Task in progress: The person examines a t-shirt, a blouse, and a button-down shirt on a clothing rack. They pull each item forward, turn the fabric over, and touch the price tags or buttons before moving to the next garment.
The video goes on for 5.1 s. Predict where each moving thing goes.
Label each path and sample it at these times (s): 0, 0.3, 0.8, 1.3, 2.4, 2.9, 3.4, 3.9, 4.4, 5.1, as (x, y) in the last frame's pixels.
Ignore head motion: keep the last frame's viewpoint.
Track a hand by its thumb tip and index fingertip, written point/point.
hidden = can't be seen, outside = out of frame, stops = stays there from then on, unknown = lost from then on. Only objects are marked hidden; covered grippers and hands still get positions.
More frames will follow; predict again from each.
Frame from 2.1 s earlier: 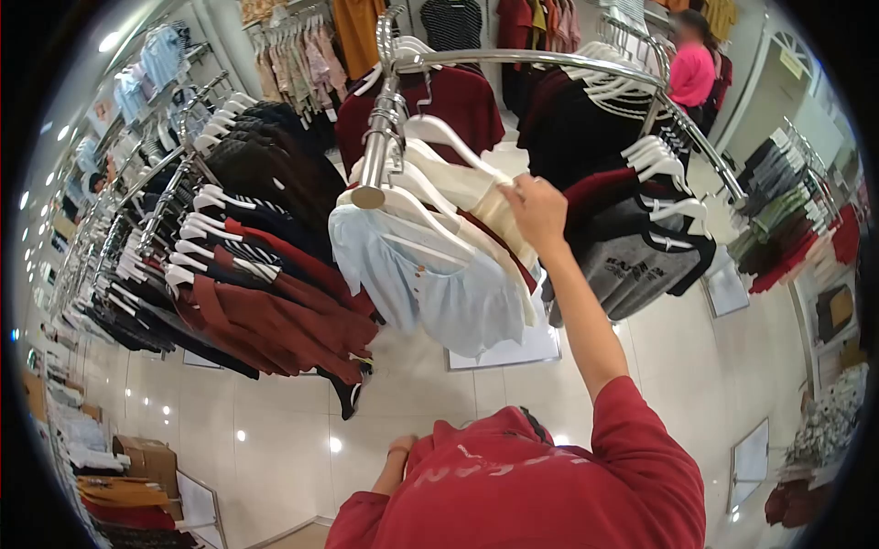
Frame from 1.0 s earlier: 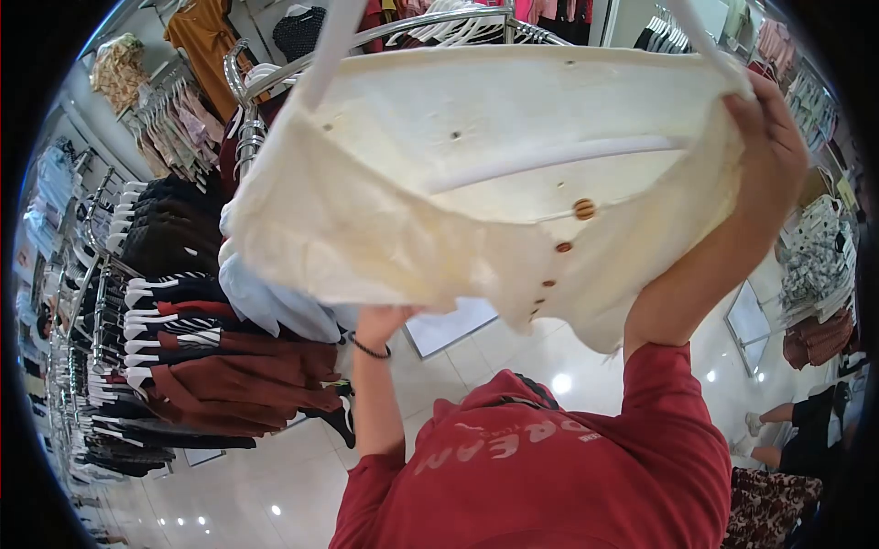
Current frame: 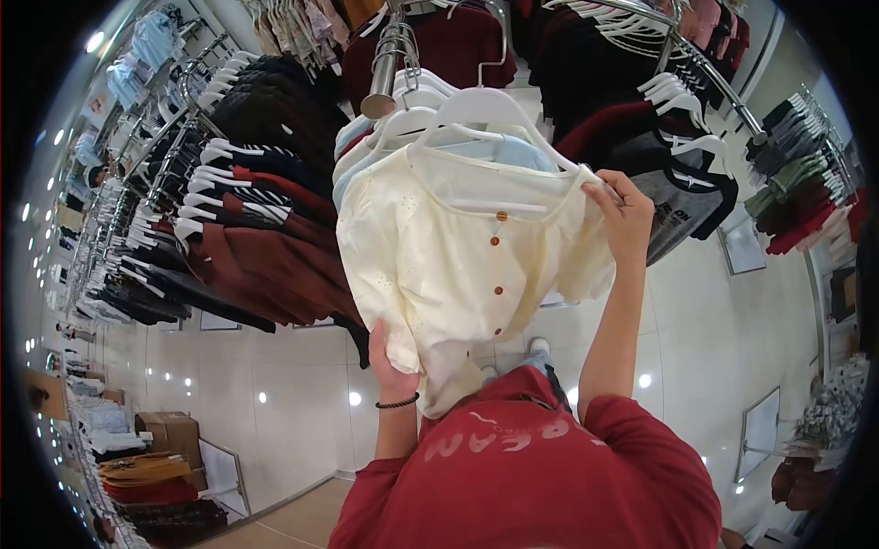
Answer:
cream buttoned blouse on white hanger: (467, 268) (441, 267) (424, 296) (417, 297) (405, 310) (404, 302) (423, 290) (439, 278) (470, 263) (473, 264)
left hand: (373, 324)/(388, 302) (358, 331)/(370, 309) (314, 368)/(312, 354) (290, 371)/(291, 361) (275, 384)/(275, 379) (265, 393)/(282, 395) (325, 276)/(295, 246) (373, 221)/(363, 232) (377, 207)/(366, 217) (368, 280)/(389, 262)
right hand: (586, 186)/(595, 178) (535, 182)/(544, 171) (526, 207)/(528, 198) (531, 221)/(525, 215) (513, 239)/(504, 233) (514, 233)/(505, 228) (513, 245)/(505, 239) (529, 248)/(528, 236) (556, 289)/(557, 281) (576, 272)/(558, 254)

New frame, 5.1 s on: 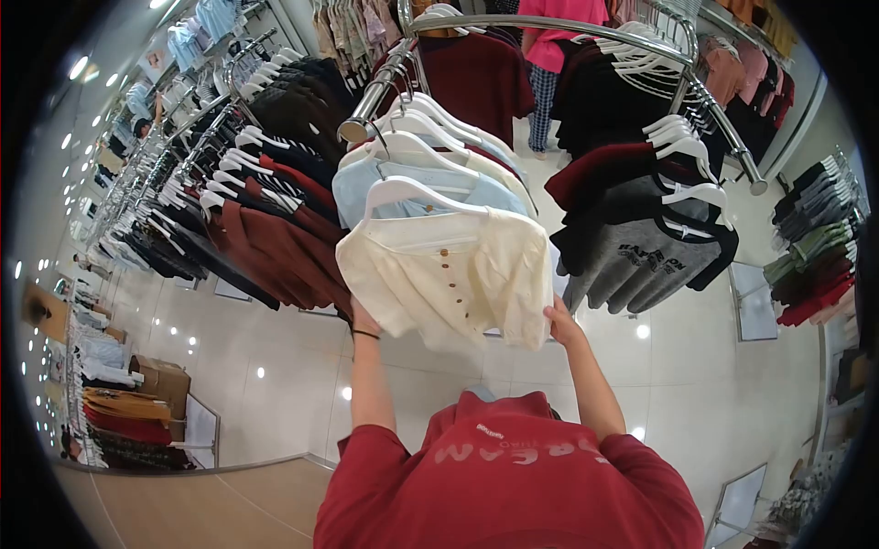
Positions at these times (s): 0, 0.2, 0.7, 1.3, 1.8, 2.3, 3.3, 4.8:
cream buttoned blouse on white hanger: (446, 281) (454, 282) (443, 287) (448, 311) (429, 292) (440, 295) (437, 267) (435, 286)
left hand: (352, 277)/(376, 266) (435, 319)/(441, 307) (454, 361)/(464, 360) (398, 384)/(398, 388) (344, 361)/(350, 362) (343, 349)/(353, 350) (458, 359)/(449, 335) (510, 321)/(514, 313)
right hand: (542, 306)/(533, 287) (516, 330)/(509, 306) (499, 366)/(502, 360) (523, 376)/(534, 370) (525, 318)/(523, 315) (544, 319)/(538, 318) (472, 359)/(470, 327) (484, 392)/(475, 365)

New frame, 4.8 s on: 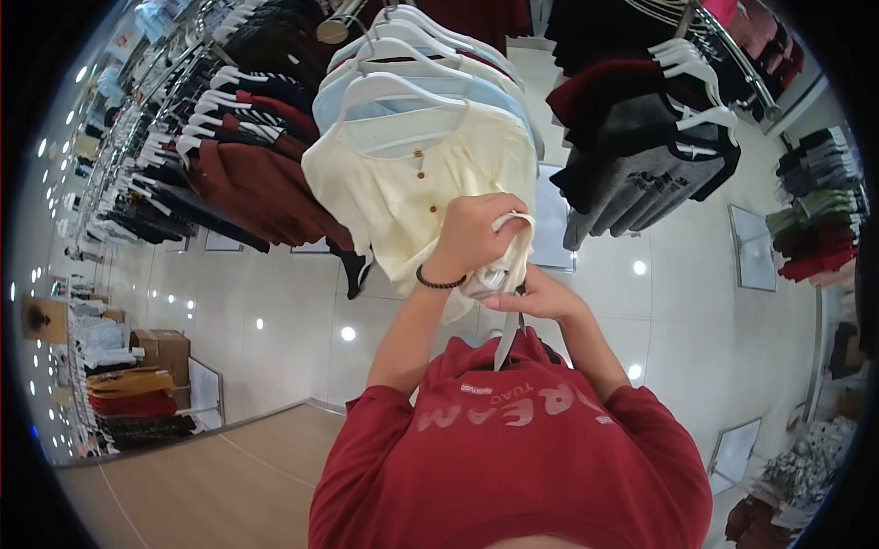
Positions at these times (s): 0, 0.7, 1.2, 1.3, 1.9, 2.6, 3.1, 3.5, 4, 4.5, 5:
cream buttoned blouse on white hanger: (429, 185) (418, 189) (440, 184) (439, 187) (443, 178) (425, 168) (413, 160) (395, 158) (351, 196) (340, 208) (343, 211)
left hand: (516, 222)/(521, 213) (433, 241)/(427, 215) (491, 291)/(489, 266) (493, 292)/(490, 270) (489, 278)/(482, 276) (478, 274)/(466, 263) (439, 257)/(433, 249) (420, 224)/(421, 208) (381, 248)/(389, 237) (373, 271)/(377, 267) (379, 275)/(392, 272)
right hand: (490, 305)/(478, 275) (477, 266)/(455, 274) (497, 260)/(474, 280) (500, 266)/(477, 285) (507, 268)/(490, 275) (490, 232)/(477, 244) (477, 215)/(460, 227) (463, 224)/(445, 198) (443, 249)/(408, 232) (426, 263)/(391, 251) (432, 269)/(399, 256)

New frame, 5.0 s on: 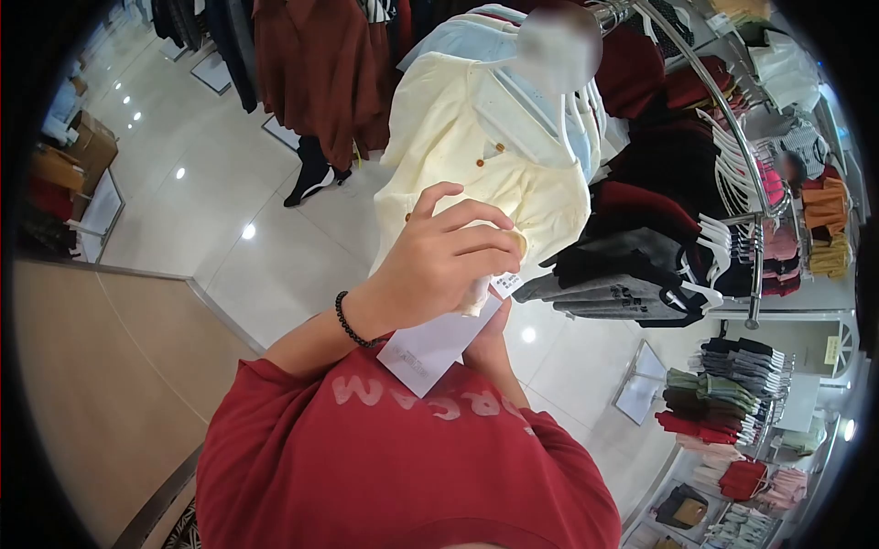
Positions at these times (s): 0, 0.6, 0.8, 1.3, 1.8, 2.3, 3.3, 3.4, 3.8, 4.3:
cream buttoned blouse on white hanger: (474, 167) (513, 174) (519, 175) (518, 179) (498, 175) (484, 184) (459, 166) (457, 171) (452, 192) (452, 207)
left hand: (486, 260)/(505, 268) (483, 287)/(479, 276) (480, 290)/(474, 280) (484, 279)/(483, 277) (423, 203)/(392, 185) (412, 94)/(398, 67) (422, 259)/(428, 237) (418, 270)/(424, 251) (366, 252)/(362, 255) (333, 223)/(316, 230)
right hand: (500, 275)/(474, 241) (492, 277)/(492, 262) (507, 278)/(495, 274) (530, 280)/(509, 288) (452, 287)/(469, 301) (503, 307)/(535, 291) (433, 264)/(442, 241) (424, 274)/(439, 253) (477, 278)/(477, 280) (508, 283)/(506, 286)

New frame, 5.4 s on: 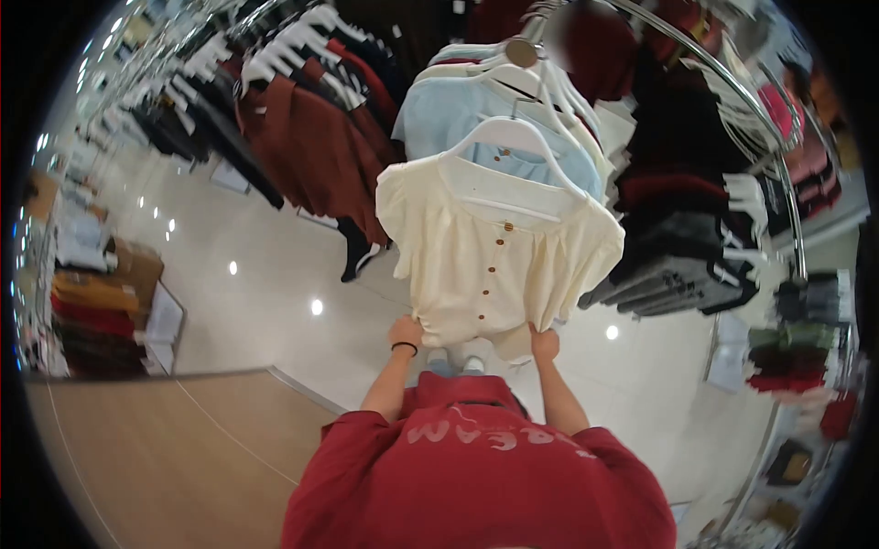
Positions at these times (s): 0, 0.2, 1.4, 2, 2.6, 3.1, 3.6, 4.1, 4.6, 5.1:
cream buttoned blouse on white hanger: (492, 261) (487, 247) (475, 189) stops
rust-brown collared button-down shirt: (309, 151) (309, 151) (309, 151) (309, 151) (304, 145) (298, 144) (305, 150) (291, 155) (272, 152) (265, 153)
left hand: (415, 317)/(411, 321) (407, 325)/(403, 330) (275, 352)/(278, 352) (252, 168)/(255, 167) (291, 137)/(291, 139) (279, 132)/(279, 136) (276, 155)/(277, 147) (267, 166)/(265, 161) (249, 157)/(249, 155) (240, 161)/(240, 162)
right hand: (528, 325)/(541, 333) (523, 330)/(536, 329) (304, 242)/(307, 237) (290, 159)/(295, 148) (284, 170)/(291, 152) (275, 170)/(284, 153) (291, 145)/(303, 139) (269, 182)/(274, 176) (247, 195)/(248, 171) (246, 165)/(254, 168)

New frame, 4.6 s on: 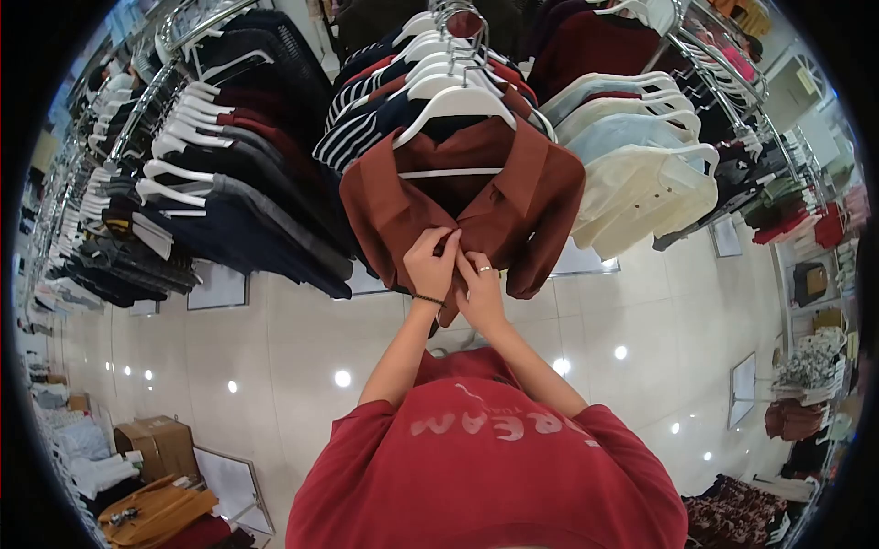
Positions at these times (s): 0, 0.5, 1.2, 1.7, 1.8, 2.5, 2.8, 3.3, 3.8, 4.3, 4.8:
left hand: (456, 232)/(447, 230) (462, 241)/(458, 243) (460, 237)/(457, 242) (466, 231)/(468, 236) (465, 231)/(468, 235) (463, 231)/(467, 236) (433, 227)/(444, 228) (431, 239)/(442, 236) (439, 262)/(432, 257) (438, 261)/(432, 264) (446, 273)/(439, 276)
right hand: (462, 286)/(457, 252) (475, 244)/(484, 245) (476, 231)/(484, 241) (486, 229)/(487, 242) (486, 231)/(487, 243) (490, 227)/(488, 238) (516, 221)/(510, 221) (452, 282)/(458, 267) (436, 278)/(442, 271) (435, 282)/(441, 277) (454, 268)/(454, 274)

